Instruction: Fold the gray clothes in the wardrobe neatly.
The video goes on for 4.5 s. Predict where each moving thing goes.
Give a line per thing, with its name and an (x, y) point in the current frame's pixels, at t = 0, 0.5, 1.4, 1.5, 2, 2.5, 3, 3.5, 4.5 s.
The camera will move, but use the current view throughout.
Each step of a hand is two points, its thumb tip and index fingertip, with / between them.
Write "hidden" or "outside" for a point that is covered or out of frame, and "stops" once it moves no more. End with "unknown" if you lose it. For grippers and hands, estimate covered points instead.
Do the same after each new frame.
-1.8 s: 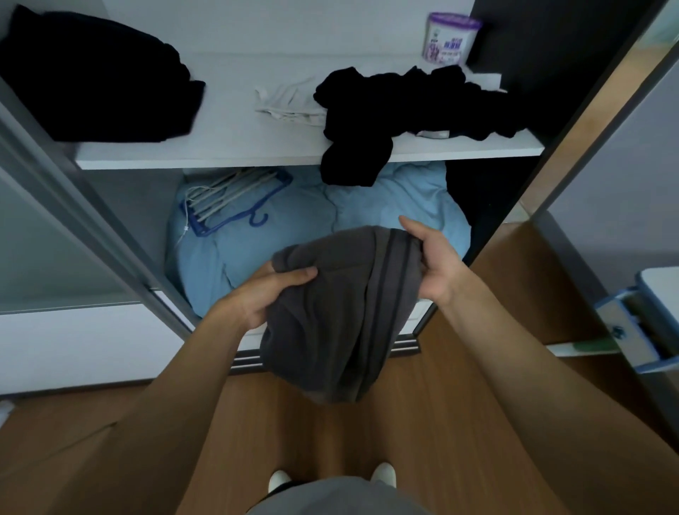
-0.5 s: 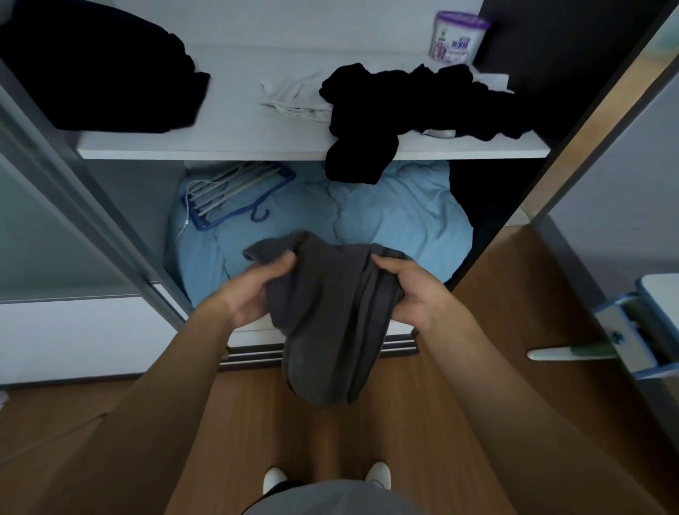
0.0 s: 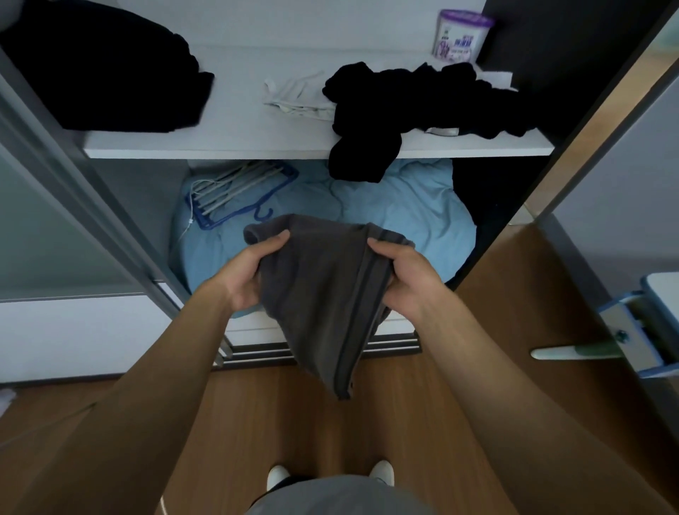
gray garment with dark stripe: (327, 292) (308, 297) (325, 315) (328, 321) (333, 327) (326, 314) (357, 327) (372, 309) (366, 295)
left hand: (294, 240)/(301, 249) (283, 221)/(293, 232) (295, 289)/(289, 246) (292, 301)/(292, 255) (289, 293)/(282, 289) (282, 265)/(285, 262) (318, 292)/(326, 303) (346, 280)/(342, 261) (329, 342)/(338, 307)
right hand: (363, 246)/(358, 242) (350, 250)/(344, 245) (368, 290)/(364, 250) (374, 291)/(367, 258) (386, 292)/(386, 283) (361, 260)/(352, 256) (394, 250)/(382, 248) (430, 246)/(421, 253) (389, 232)/(377, 238)

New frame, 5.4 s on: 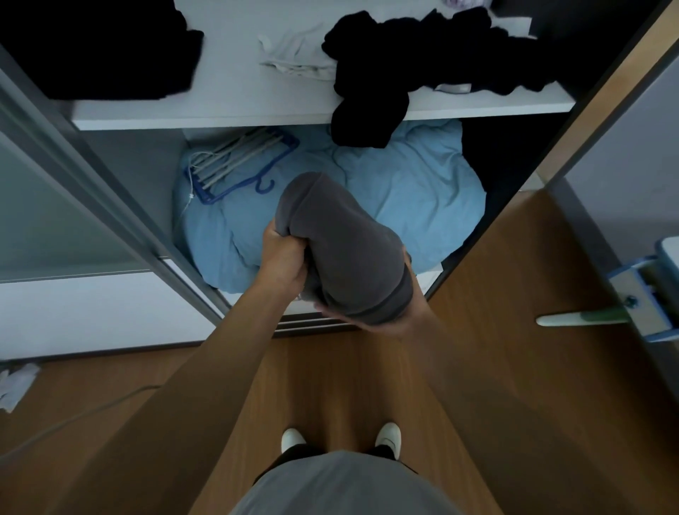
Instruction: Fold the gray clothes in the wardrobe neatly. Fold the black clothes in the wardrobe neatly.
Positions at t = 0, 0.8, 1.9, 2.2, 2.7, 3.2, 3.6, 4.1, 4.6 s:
gray garment with dark stripe: (345, 250) (256, 159) (243, 69) (237, 44) (247, 75) (238, 46) stops
black long-sleeved top: (410, 57) (410, 57) (410, 57) (410, 57) (410, 57) (410, 57) (404, 73) (417, 66) (436, 131)
left hand: (305, 220)/(316, 213) (154, 110)/(202, 132) (187, 15)/(183, 5) outside (259, 13)/(247, 19) outside (333, 68)/(331, 57) (353, 77)/(354, 59) (429, 73)/(438, 82)
right hand: (373, 249)/(347, 279) (305, 147)/(298, 147) (255, 4)/(268, 11) outside (277, 11)/(285, 29) (334, 41)/(339, 42) (341, 36)/(351, 38) outside (470, 17)/(448, 31)

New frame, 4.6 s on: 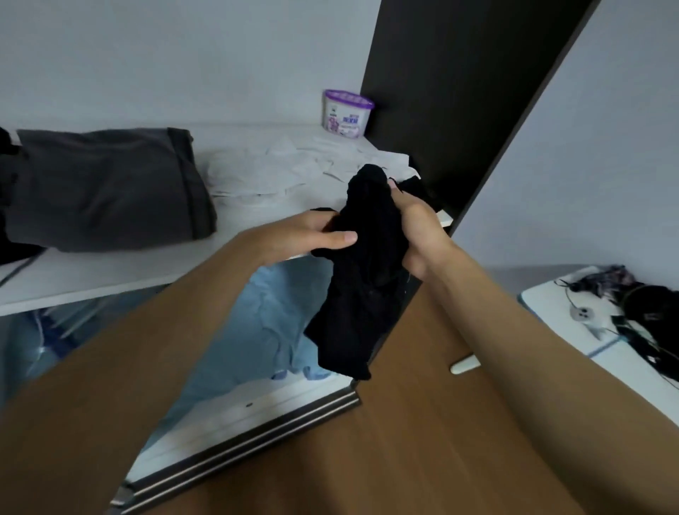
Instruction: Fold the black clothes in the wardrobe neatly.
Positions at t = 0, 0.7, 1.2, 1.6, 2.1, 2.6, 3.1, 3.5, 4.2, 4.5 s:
black long-sleeved top: (363, 271) (380, 438) (393, 464) (361, 503) outside outside outside outside outside outside
left hand: (356, 238)/(360, 234) (290, 351)/(312, 351) (273, 387)/(266, 422) (261, 478)/outside (299, 439)/(304, 446) (313, 426)/(294, 422) outside/(298, 483) (279, 425)/(303, 432) (313, 440)/(306, 456) (264, 476)/(247, 497)
right hand: (382, 187)/(361, 193) (395, 327)/(385, 346) (423, 306)/(400, 314) (422, 303)/(392, 302) (399, 354)/(385, 347) outside (317, 411)/(296, 404) (352, 398)/(355, 427) (346, 497)/(341, 507) (340, 453)/(373, 456)

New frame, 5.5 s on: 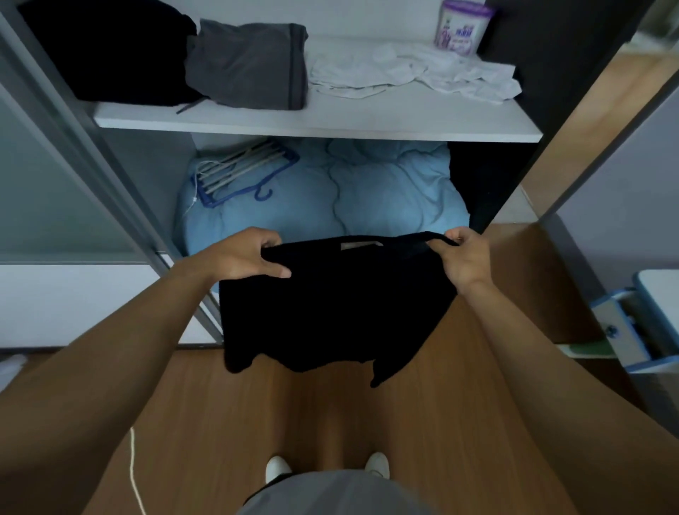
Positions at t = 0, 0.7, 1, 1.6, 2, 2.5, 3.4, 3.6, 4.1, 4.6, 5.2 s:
black long-sleeved top: (331, 303) (332, 312) (335, 314) (354, 320) (346, 323) (326, 324) (346, 327) (336, 335) (316, 329) (321, 328) (341, 338)
left hand: (289, 271)/(273, 263) (322, 246)/(322, 259) (347, 249)/(340, 271) (358, 264)/(361, 266) (349, 260)/(356, 271) (336, 256)/(329, 251) (316, 297)/(322, 303) (295, 302)/(301, 311) (251, 305)/(264, 301) (269, 302)/(277, 308) (284, 303)/(301, 301)
right hand: (427, 239)/(444, 244) (381, 262)/(372, 271) (357, 255)/(349, 267) (359, 244)/(360, 274) (361, 266)/(363, 253) (345, 265)/(361, 267) (332, 251)/(351, 260) (329, 261)/(349, 266) (364, 288)/(377, 285) (380, 281)/(355, 263) (335, 293)/(352, 294)

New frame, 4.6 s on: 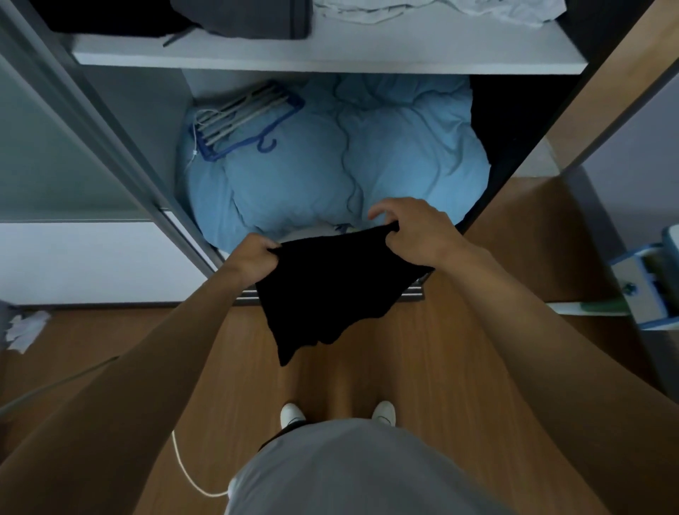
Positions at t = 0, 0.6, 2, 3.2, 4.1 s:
black long-sleeved top: (331, 285) (352, 294) (361, 296) (346, 301) (316, 298)
left hand: (276, 258)/(285, 264) (292, 259)/(309, 257) (337, 286)/(322, 296) (268, 299)/(272, 301) (240, 264)/(258, 261)
right hand: (395, 235)/(367, 215) (346, 247)/(364, 248) (345, 233)/(373, 240) (340, 247)/(333, 238) (379, 252)/(365, 266)

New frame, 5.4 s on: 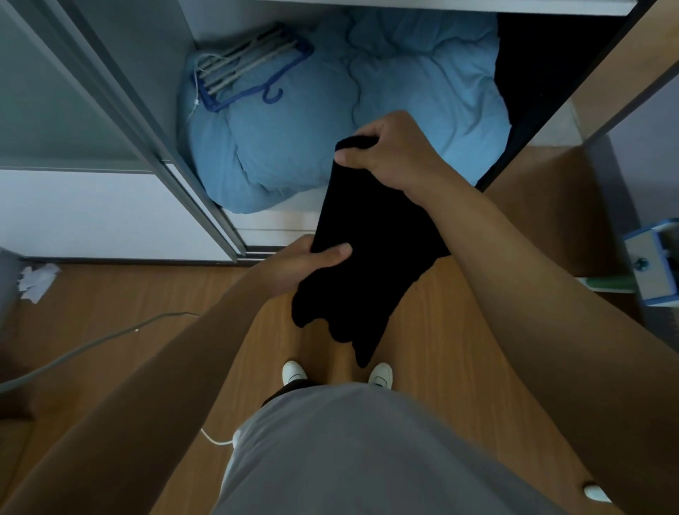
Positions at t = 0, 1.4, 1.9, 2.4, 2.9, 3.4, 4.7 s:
black long-sleeved top: (366, 246) (344, 240) (327, 239) (348, 234) (348, 233) (332, 249) (366, 235)
left hand: (348, 241)/(358, 249) (331, 179)/(342, 200) (300, 150)/(324, 166) (318, 168)/(331, 177) (311, 174)/(296, 170) (309, 194)/(319, 189) (330, 202)/(326, 192)
right hand: (338, 158)/(346, 157) (385, 195)/(378, 190) (350, 206)/(355, 197) (376, 189)/(375, 182) (392, 189)/(393, 192) (366, 240)/(380, 236) (392, 170)/(376, 180)

